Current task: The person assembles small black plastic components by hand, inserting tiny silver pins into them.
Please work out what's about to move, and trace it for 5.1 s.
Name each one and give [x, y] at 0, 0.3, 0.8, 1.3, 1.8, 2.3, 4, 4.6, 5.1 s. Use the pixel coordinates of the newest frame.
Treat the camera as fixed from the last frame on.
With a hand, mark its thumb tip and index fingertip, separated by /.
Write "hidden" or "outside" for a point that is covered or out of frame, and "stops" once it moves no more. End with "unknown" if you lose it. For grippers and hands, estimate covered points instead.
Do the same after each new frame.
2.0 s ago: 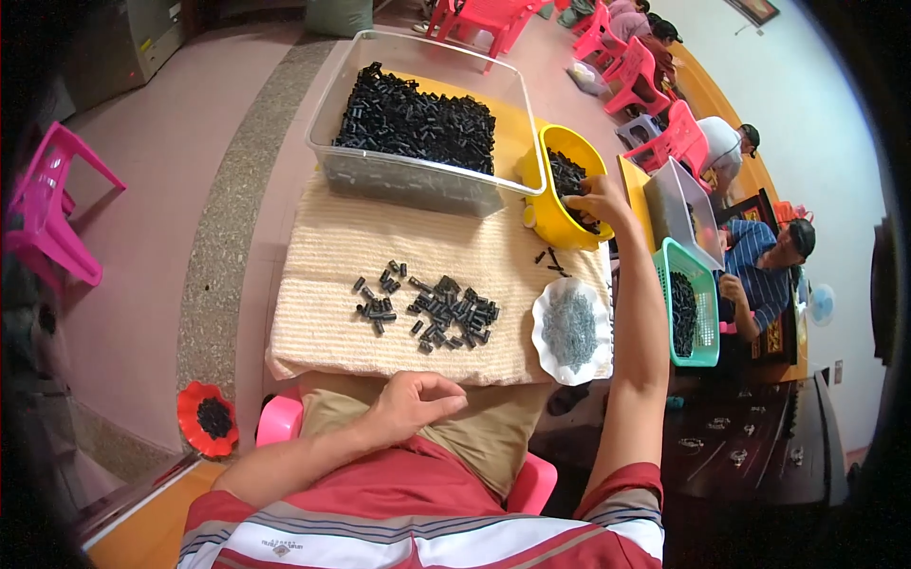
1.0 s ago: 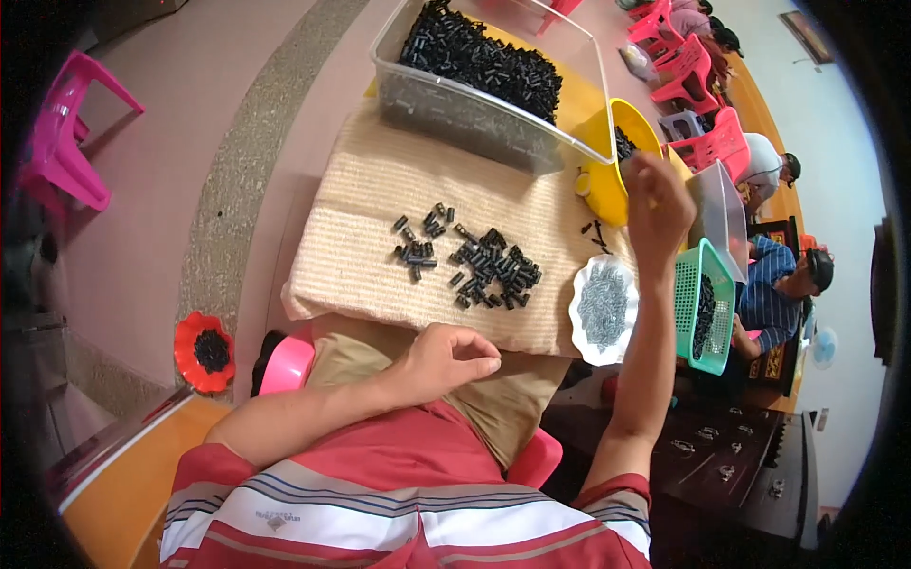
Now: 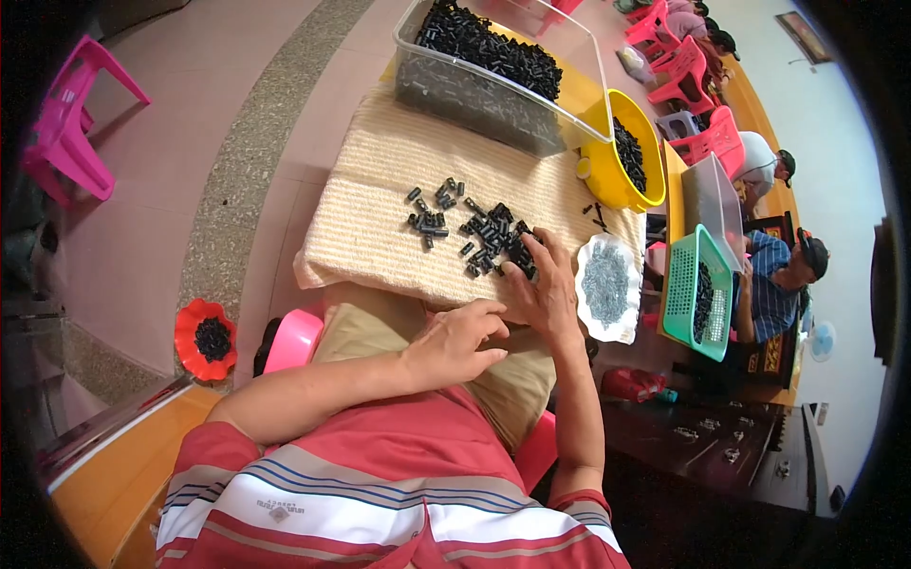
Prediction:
right hand: [510, 269]/[525, 239] [498, 270]/[516, 237] [478, 274]/[496, 228] [479, 270]/[494, 222] [478, 265]/[486, 226] [480, 259]/[485, 237] [501, 247]/[500, 237] [545, 215]/[548, 212] [492, 237]/[490, 217]

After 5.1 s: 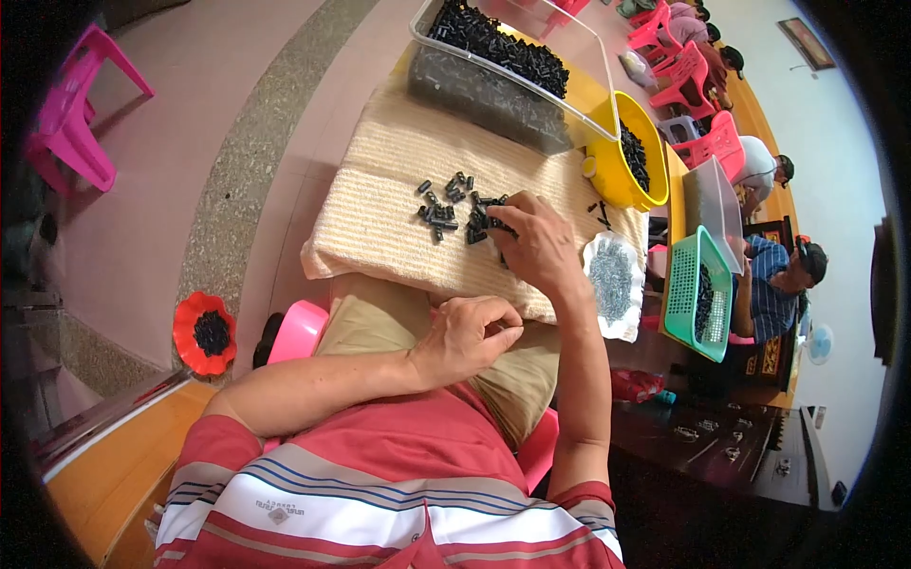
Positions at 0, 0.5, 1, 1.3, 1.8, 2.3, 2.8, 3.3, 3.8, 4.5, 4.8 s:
small black plastic component: hidden hidden [506, 275] [509, 292] [510, 307] [516, 308] hidden hidden hidden hidden hidden
left hand: [515, 330]/[512, 322] [512, 311]/[510, 305] [502, 282]/[497, 270] [504, 293]/[498, 279] [506, 312]/[500, 296] [508, 314]/[509, 303] [507, 315]/[507, 309] [508, 320]/[508, 313] stops
right hand: [499, 231]/[498, 211] [499, 238]/[503, 218] [509, 297]/[515, 272] [504, 307]/[516, 287] [501, 323]/[514, 304] [554, 322]/[570, 306] [585, 322]/[599, 308] [585, 325]/[599, 309] [587, 325]/[599, 312] [585, 327]/[595, 321] [583, 326]/[591, 323]

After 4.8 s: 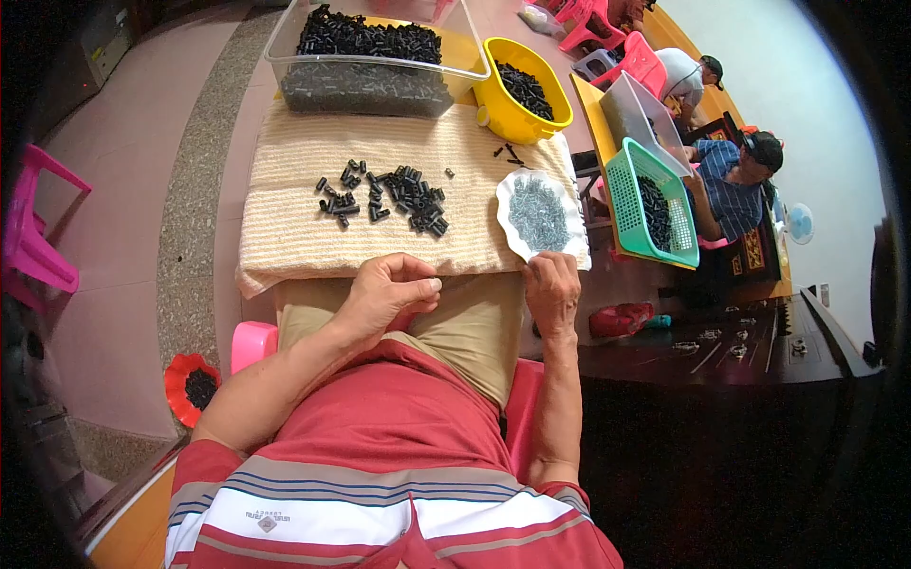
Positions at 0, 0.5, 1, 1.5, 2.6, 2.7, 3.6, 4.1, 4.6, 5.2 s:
tiny silver pin: hidden hidden hidden [542, 257] [452, 286] [451, 285] [451, 287] [456, 290] [454, 295] hidden
left hand: [435, 284]/[433, 277] [434, 281]/[431, 275] [435, 284]/[431, 277] [434, 285]/[434, 279] [442, 285]/[441, 282] [442, 285]/[441, 282] [440, 288]/[436, 283] stops
right hand: [528, 269]/[534, 263] [529, 267]/[532, 263] [536, 260]/[543, 259] [544, 263]/[545, 251] [455, 293]/[458, 285] [454, 293]/[457, 286] [454, 292]/[458, 287] [460, 294]/[461, 289] [457, 298]/[454, 296] [451, 303]/[449, 286]

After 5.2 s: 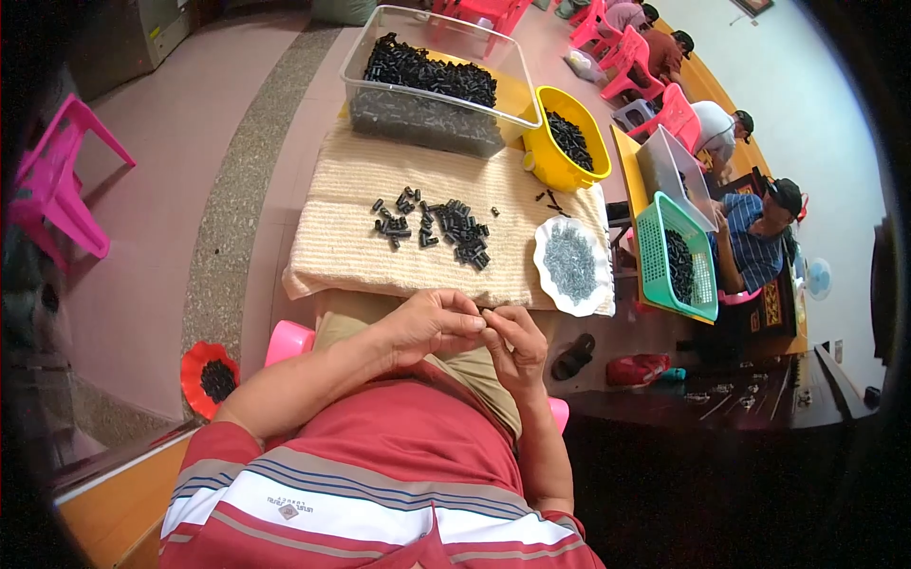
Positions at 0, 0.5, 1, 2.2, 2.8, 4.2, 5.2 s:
small black plastic sleeve: [495, 211] [495, 211] [495, 210] [492, 280] [478, 293] [478, 301] [478, 308]
small black plastic component: [483, 313] [488, 312] [487, 305] [478, 291] [476, 295] [477, 302] [477, 308]
tiny silver pin: hidden hidden [492, 306] [484, 290] hidden hidden hidden
left hand: [478, 321]/[474, 316] [481, 318]/[480, 311] [480, 309]/[479, 302] [474, 295]/[468, 291] [476, 299]/[468, 293] [470, 304]/[457, 299] [474, 309]/[462, 303]
right hand: [484, 331]/[486, 314] [506, 287]/[504, 279] [503, 216]/[504, 212] [497, 282]/[492, 279] [487, 292]/[486, 297] [474, 315]/[480, 291] [473, 317]/[479, 295]

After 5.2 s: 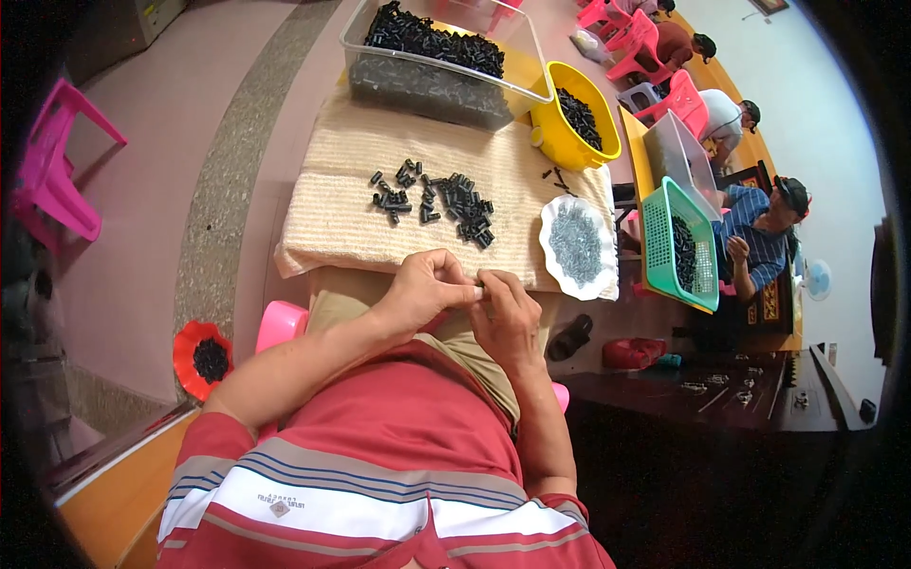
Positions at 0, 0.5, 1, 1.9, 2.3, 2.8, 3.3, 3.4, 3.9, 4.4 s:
small black plastic sleeve: [481, 289] [531, 242] hidden hidden hidden hidden hidden hidden hidden hidden
small black plastic component: [480, 289] [528, 245] hidden hidden hidden hidden hidden hidden hidden hidden
small black plastic tube: hidden hidden hidden [493, 206] [483, 258] [480, 277] [477, 287] stops
left hand: [476, 290]/[464, 283] [473, 268]/[465, 270] [473, 276]/[467, 275] [479, 281]/[471, 279] [472, 265]/[470, 260] [478, 283]/[473, 275] [478, 294]/[470, 285] [478, 293]/[470, 286] [475, 287]/[469, 278] [478, 296]/[472, 286]
right hand: [475, 298]/[482, 275] [517, 249]/[536, 227] [585, 135]/[593, 130] [500, 214]/[492, 195] [488, 268]/[492, 245] [484, 296]/[489, 273] [476, 308]/[483, 280] [476, 307]/[486, 282] [476, 305]/[490, 280] [491, 307]/[495, 287]

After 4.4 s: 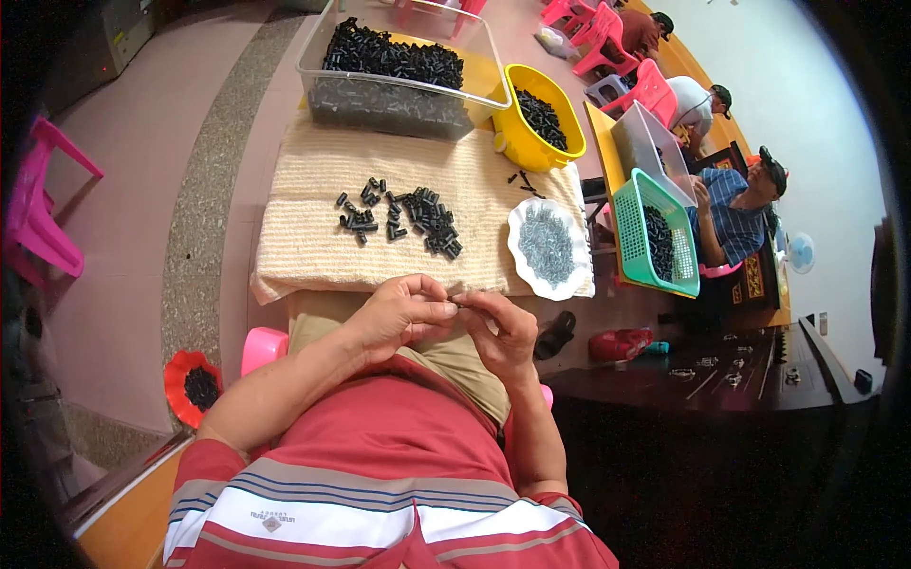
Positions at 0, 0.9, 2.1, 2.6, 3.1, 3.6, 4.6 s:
right hand: [465, 316]/[467, 297] [467, 307]/[477, 289] [539, 254]/[541, 249] [547, 251]/[545, 240] [549, 250]/[549, 241] [546, 250]/[551, 248] [476, 305]/[481, 301]

